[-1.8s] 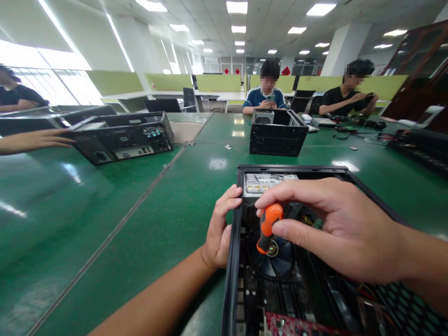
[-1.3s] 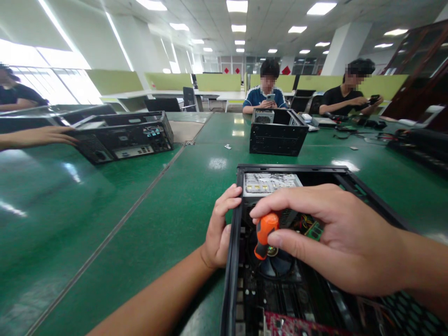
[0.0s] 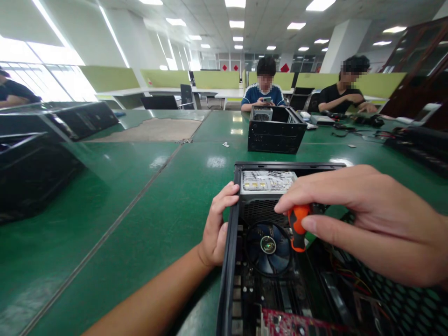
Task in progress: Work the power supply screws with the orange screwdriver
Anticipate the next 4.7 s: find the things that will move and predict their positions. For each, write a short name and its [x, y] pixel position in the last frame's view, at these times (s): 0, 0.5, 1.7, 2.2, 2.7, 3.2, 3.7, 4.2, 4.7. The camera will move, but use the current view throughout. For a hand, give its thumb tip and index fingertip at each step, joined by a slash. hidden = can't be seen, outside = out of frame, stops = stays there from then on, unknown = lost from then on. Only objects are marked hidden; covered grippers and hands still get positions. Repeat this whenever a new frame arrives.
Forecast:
orange and black screwdriver: [298, 229] [299, 235] [298, 183] [293, 188] [291, 190] [288, 190] [261, 194] [259, 197] [258, 209]
right hand: [297, 217]/[274, 229] [304, 225]/[280, 240] [300, 172]/[279, 173] [293, 178]/[273, 182] [283, 185]/[286, 191] [286, 182]/[269, 179] [267, 186]/[243, 177] [256, 195]/[241, 189] [254, 207]/[235, 212]

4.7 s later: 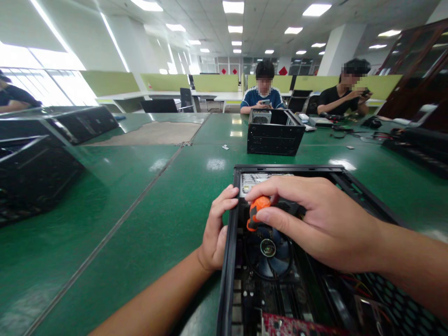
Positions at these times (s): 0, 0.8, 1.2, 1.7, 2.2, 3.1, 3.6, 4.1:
orange and black screwdriver: [257, 213] [255, 239] [258, 239] [260, 236] [264, 242] [313, 216] [312, 241] [310, 237]
right hand: [253, 211]/[234, 215] [245, 238]/[241, 253] [249, 233]/[235, 243] [256, 231]/[236, 243] [250, 244]/[250, 243] [298, 217]/[310, 216] [310, 243]/[312, 245] [310, 239]/[313, 241]

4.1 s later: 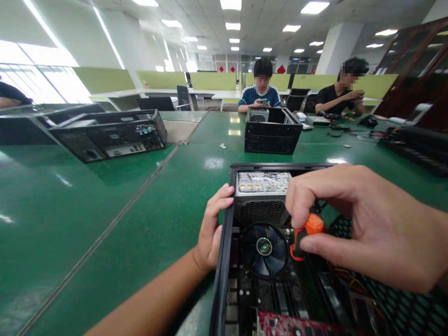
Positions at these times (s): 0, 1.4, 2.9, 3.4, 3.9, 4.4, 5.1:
orange and black screwdriver: [304, 237] [284, 218] [288, 190] [289, 190] [287, 194] [285, 190] [260, 194]
right hand: [304, 239]/[306, 240] [268, 214]/[272, 223] [286, 178]/[264, 180] [288, 183]/[266, 176] [275, 195]/[277, 195] [283, 187]/[267, 182] [264, 190]/[242, 181]

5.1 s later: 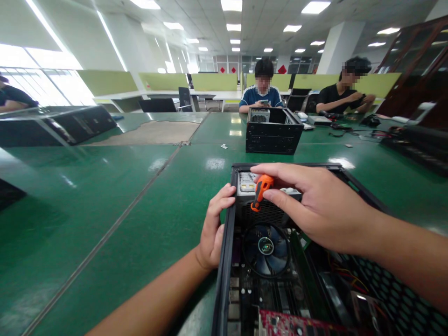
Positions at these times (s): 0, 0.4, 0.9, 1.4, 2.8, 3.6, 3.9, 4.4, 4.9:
orange and black screwdriver: [261, 193] [259, 196] [258, 196] [256, 196] [258, 231] [260, 227] [261, 226] [257, 223] [309, 204]
right hand: [265, 189]/[243, 180] [263, 190]/[239, 181] [263, 190]/[240, 179] [261, 191]/[238, 181] [259, 224]/[240, 232] [257, 230]/[231, 221] [248, 232]/[227, 216] [240, 254]/[225, 213] [298, 208]/[272, 209]

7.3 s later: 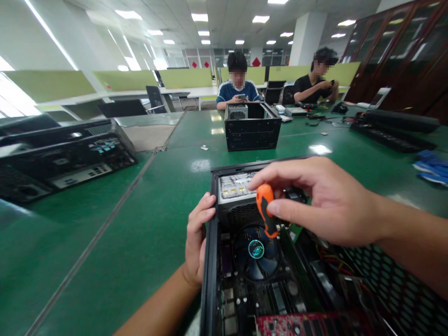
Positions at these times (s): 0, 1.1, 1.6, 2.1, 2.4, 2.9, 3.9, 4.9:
orange and black screwdriver: [267, 211] [265, 189] [268, 189] [267, 187] [272, 196] [248, 189] [237, 201] [235, 203]
right hand: [268, 205]/[248, 202] [267, 183]/[248, 181] [264, 187]/[262, 187] [268, 187]/[256, 186] [265, 197]/[277, 193] [255, 186]/[235, 181] [242, 195]/[216, 189] [242, 198]/[211, 194]

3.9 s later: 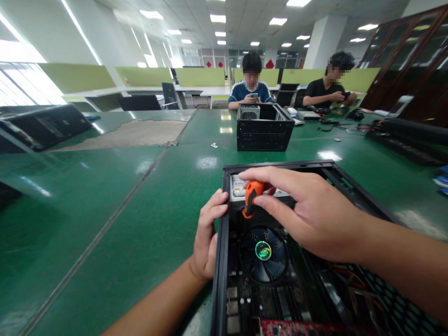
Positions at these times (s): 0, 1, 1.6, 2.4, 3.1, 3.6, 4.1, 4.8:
orange and black screwdriver: [251, 200] [249, 201] [249, 202] [248, 205] [248, 232] [253, 245] [285, 233] [294, 234]
right hand: [257, 194]/[231, 186] [256, 197]/[226, 190] [256, 198]/[226, 188] [247, 206]/[230, 198] [255, 226]/[220, 238] [237, 263]/[246, 254] [281, 228]/[253, 233] [299, 238]/[279, 246]

